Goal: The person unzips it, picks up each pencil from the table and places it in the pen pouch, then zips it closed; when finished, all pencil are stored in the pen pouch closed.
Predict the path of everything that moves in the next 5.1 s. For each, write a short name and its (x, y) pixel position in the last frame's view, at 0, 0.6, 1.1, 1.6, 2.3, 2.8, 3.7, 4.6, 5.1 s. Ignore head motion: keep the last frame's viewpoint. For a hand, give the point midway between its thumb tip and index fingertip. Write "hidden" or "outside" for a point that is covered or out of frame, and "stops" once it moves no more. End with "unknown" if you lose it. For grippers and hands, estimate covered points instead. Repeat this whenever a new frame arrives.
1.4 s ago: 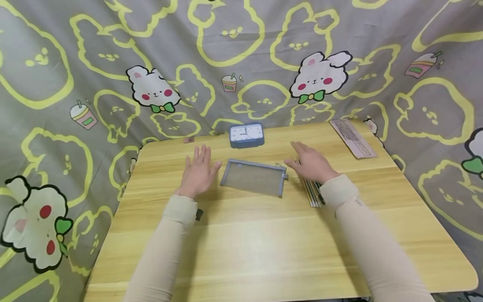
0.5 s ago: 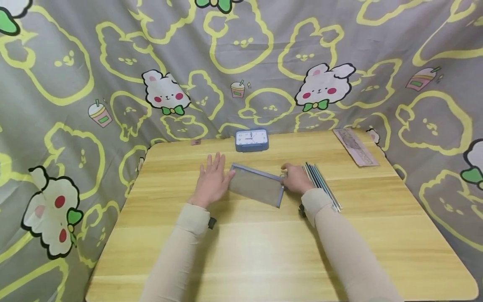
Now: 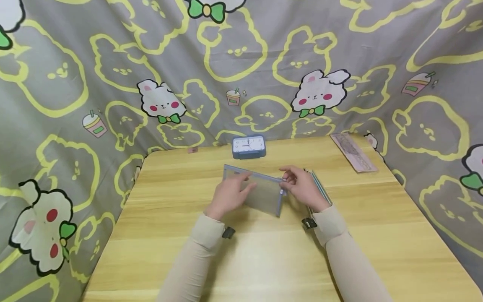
gray mesh zipper pen pouch: (255, 190) (248, 182) (247, 189) (251, 187) (254, 191) (255, 189) (252, 185) (249, 186) (251, 181)
left hand: (254, 179) (275, 180) (273, 183) (265, 181) (213, 179) (212, 177) (271, 190) (278, 195) (273, 197)
right hand: (281, 178) (276, 184) (278, 186) (280, 186) (285, 185) (287, 185) (282, 188) (278, 190) (290, 183)

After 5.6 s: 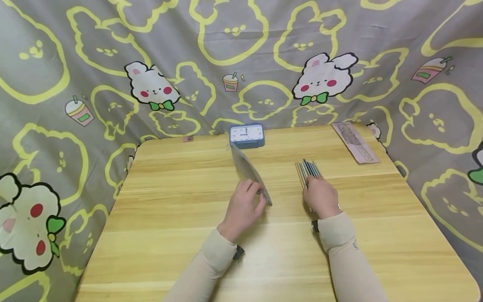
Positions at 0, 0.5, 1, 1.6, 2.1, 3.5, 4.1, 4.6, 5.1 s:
gray mesh zipper pen pouch: (250, 173) (260, 171) (255, 172) (251, 174) (254, 180) (252, 189) (257, 187) (262, 198) (258, 209)
yellow pencil: hidden hidden (325, 185) (316, 171) (256, 167) hidden hidden hidden hidden
left hand: (263, 194) (255, 195) (247, 196) (242, 196) (239, 199) (230, 202) (229, 202) (227, 200) (223, 196)
right hand: (309, 188) (324, 181) (332, 184) (323, 172) (269, 163) (269, 174) (334, 172) (305, 175) (256, 194)

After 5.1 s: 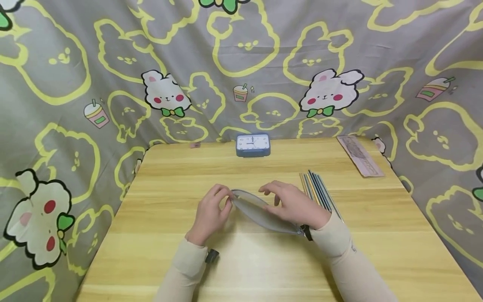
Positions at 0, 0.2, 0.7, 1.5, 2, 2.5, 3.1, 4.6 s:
gray mesh zipper pen pouch: (264, 215) (266, 214) (266, 207) (269, 200) (268, 197) (267, 195) stops
yellow pencil: hidden hidden (268, 205) (266, 193) (269, 195) (265, 192) (260, 189) hidden
teal pencil: hidden hidden hidden hidden (333, 198) (333, 198) (329, 196) (271, 186)
left hand: (230, 201) (233, 195) (260, 212) (252, 200) (257, 200) (254, 196) stops
right hand: (262, 200) (265, 200) (274, 195) (289, 191) (334, 183) (335, 194) (332, 197) (271, 183)

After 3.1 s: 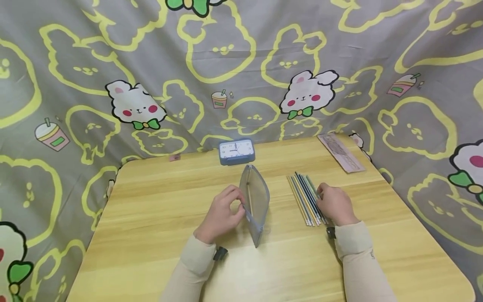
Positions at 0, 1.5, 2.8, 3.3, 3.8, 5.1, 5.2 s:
teal pencil: (318, 197) (260, 195) (258, 196) (253, 200) stops
light blue pencil: hidden hidden hidden hidden (315, 198) (309, 182) (301, 180)
right hand: (321, 197) (260, 191) (256, 198) (268, 190) (314, 181) (308, 179) (302, 175)

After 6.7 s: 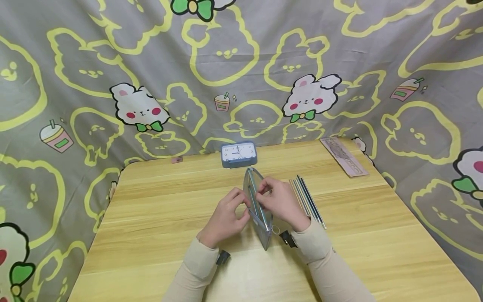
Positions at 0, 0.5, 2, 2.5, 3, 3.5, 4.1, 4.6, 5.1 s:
dark blue pencil: (312, 202) hidden (310, 203) (312, 197) (275, 194) (261, 202) (260, 203) (255, 204) hidden
right hand: (258, 195) (271, 187) (312, 197) (311, 192) (276, 187) (260, 196) (259, 197) (264, 193) (297, 196)

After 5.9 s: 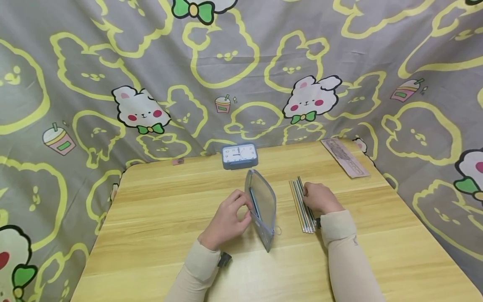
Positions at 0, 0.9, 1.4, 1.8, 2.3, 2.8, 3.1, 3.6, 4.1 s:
black pencil: (307, 203) (310, 200) (296, 185) (277, 195) (260, 201) (259, 202) (260, 203) (258, 203) (254, 202)
right hand: (308, 198) (310, 197) (298, 181) (280, 190) (262, 198) (261, 200) stops

